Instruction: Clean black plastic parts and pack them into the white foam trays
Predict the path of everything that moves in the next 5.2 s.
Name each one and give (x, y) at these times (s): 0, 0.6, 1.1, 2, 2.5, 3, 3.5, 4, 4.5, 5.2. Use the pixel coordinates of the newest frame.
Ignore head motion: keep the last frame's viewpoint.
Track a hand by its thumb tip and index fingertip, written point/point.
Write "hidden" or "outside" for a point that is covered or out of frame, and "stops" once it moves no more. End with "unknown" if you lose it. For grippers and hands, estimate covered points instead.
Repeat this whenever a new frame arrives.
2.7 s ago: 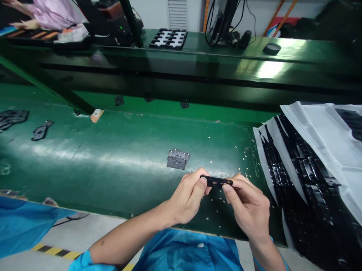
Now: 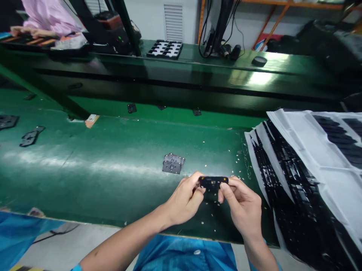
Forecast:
black plastic plate with holes: (213, 183) (210, 174) (213, 183) (211, 186) (211, 188) (209, 192) (205, 193) (196, 195) (196, 193) (180, 182)
left hand: (202, 187)/(205, 192) (206, 175)/(205, 188) (208, 184)/(208, 199) (206, 188)/(207, 200) (206, 188)/(205, 201) (199, 187)/(196, 205) (195, 189)/(197, 203) (185, 182)/(188, 202) (184, 186)/(182, 208) (169, 179)/(170, 179)
right hand: (222, 183)/(218, 186) (232, 178)/(224, 171) (227, 179)/(224, 176) (224, 181)/(220, 180) (223, 182)/(220, 182) (217, 187)/(216, 189) (214, 188)/(213, 188) (204, 199)/(202, 193) (202, 188)/(200, 184) (189, 185)/(189, 180)

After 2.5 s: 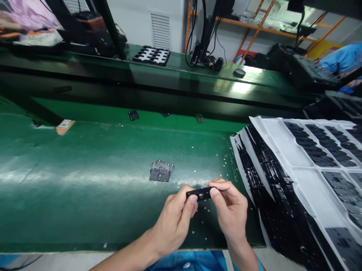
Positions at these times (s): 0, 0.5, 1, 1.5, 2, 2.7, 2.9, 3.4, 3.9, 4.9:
black plastic plate with holes: (201, 194) (199, 199) (194, 200) (185, 203) (185, 201) (168, 189) (160, 176) (159, 179) stops
black plastic plate with holes: (134, 115) (134, 115) (134, 115) (134, 115) (134, 115) (134, 115) (134, 115) (134, 115) (159, 109) (133, 202)
left hand: (196, 195)/(195, 209) (189, 195)/(186, 214) (185, 197)/(187, 212) (174, 190)/(177, 212) (173, 194)/(171, 219) (158, 187)/(158, 188) (152, 176)/(153, 175) (153, 132)/(154, 127) (166, 122)/(162, 112) (152, 185)/(149, 186)
right hand: (212, 187)/(209, 188) (207, 193)/(206, 195) (204, 194)/(203, 194) (194, 207)/(192, 201) (192, 195)/(190, 191) (179, 192)/(178, 187) (181, 191)/(177, 184) (188, 195)/(178, 202) (195, 187)/(189, 190) (197, 204)/(195, 184)

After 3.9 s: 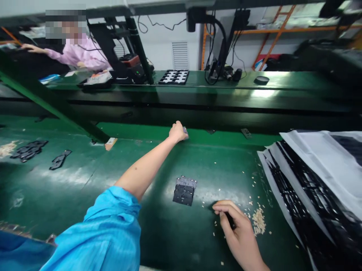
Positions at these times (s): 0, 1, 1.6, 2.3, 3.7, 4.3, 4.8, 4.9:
black plastic plate with holes: (185, 132) (176, 230) (176, 227) (185, 223) (242, 221) (241, 220) (236, 231) (235, 232)
left hand: (188, 139)/(184, 129) (178, 205)/(175, 205) (177, 207)/(176, 208) (181, 209)/(181, 209) (231, 227)/(226, 233) (228, 224)/(224, 229) (217, 218)/(218, 233) (216, 217)/(217, 233)
right hand: (222, 211)/(215, 214) (224, 231)/(221, 207) (251, 210)/(235, 203) (218, 248)/(222, 212) (242, 218)/(234, 223) (246, 222)/(239, 211) (239, 231)/(240, 248) (238, 232)/(239, 249)

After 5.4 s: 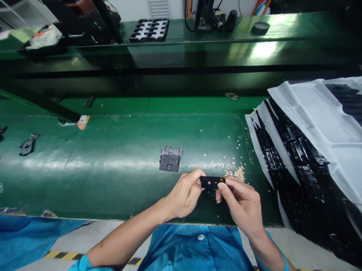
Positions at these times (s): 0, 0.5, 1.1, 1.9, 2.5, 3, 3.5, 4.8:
black plastic plate with holes: (212, 183) (231, 171) (217, 175) (211, 184) (200, 186) (197, 189) (194, 193) (162, 167)
left hand: (200, 179)/(202, 189) (215, 176)/(215, 183) (214, 174)/(215, 183) (206, 185)/(203, 196) (191, 180)/(189, 195) (189, 182)/(187, 197) (185, 182)/(184, 202) (156, 159)/(155, 157)
right hand: (220, 183)/(218, 196) (240, 171)/(235, 173) (226, 176)/(221, 167) (221, 176)/(213, 179) (209, 182)/(202, 180) (208, 186)/(199, 183) (203, 195)/(195, 187) (186, 175)/(184, 171)

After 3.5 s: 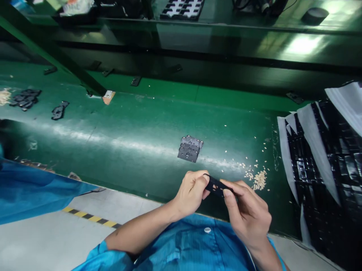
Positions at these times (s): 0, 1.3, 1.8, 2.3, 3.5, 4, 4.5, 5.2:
black plastic plate with holes: (217, 187) (185, 156) (189, 158) stops
black plastic plate with holes: (176, 69) (176, 69) (206, 65) (245, 59) (240, 184) (259, 191) (263, 187) (257, 182)
left hand: (208, 174)/(204, 194) (176, 146)/(176, 145) (200, 67)/(196, 65) (225, 79)/(211, 89) (217, 184)/(212, 191) (222, 189)/(218, 201) (227, 184)/(221, 196) (226, 178)/(221, 190)
right hand: (225, 192)/(221, 183) (209, 169)/(205, 164) unknown

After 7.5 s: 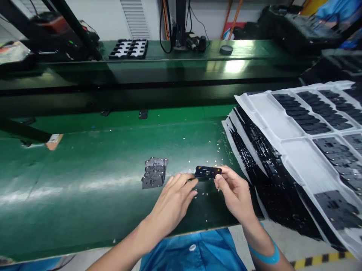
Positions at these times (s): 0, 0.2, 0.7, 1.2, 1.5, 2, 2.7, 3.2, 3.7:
black plastic plate with holes: (208, 173) (199, 177) (196, 186) (191, 189) (192, 191) (187, 194) (184, 196) (182, 199) (179, 201)
left hand: (195, 190)/(200, 181) (195, 180)/(197, 179) (193, 189)/(197, 200) (189, 191)/(191, 206) (189, 193)/(192, 207) (180, 190)/(183, 208) (174, 189)/(179, 210) (172, 191)/(175, 209) (170, 197)/(172, 210)
right hand: (216, 175)/(211, 173) (212, 178)/(204, 173) (204, 181)/(196, 184) (201, 184)/(193, 178) (200, 182)/(194, 185) (196, 186)/(192, 188) (194, 191)/(188, 191) (191, 200)/(183, 194) (186, 193)/(182, 190)

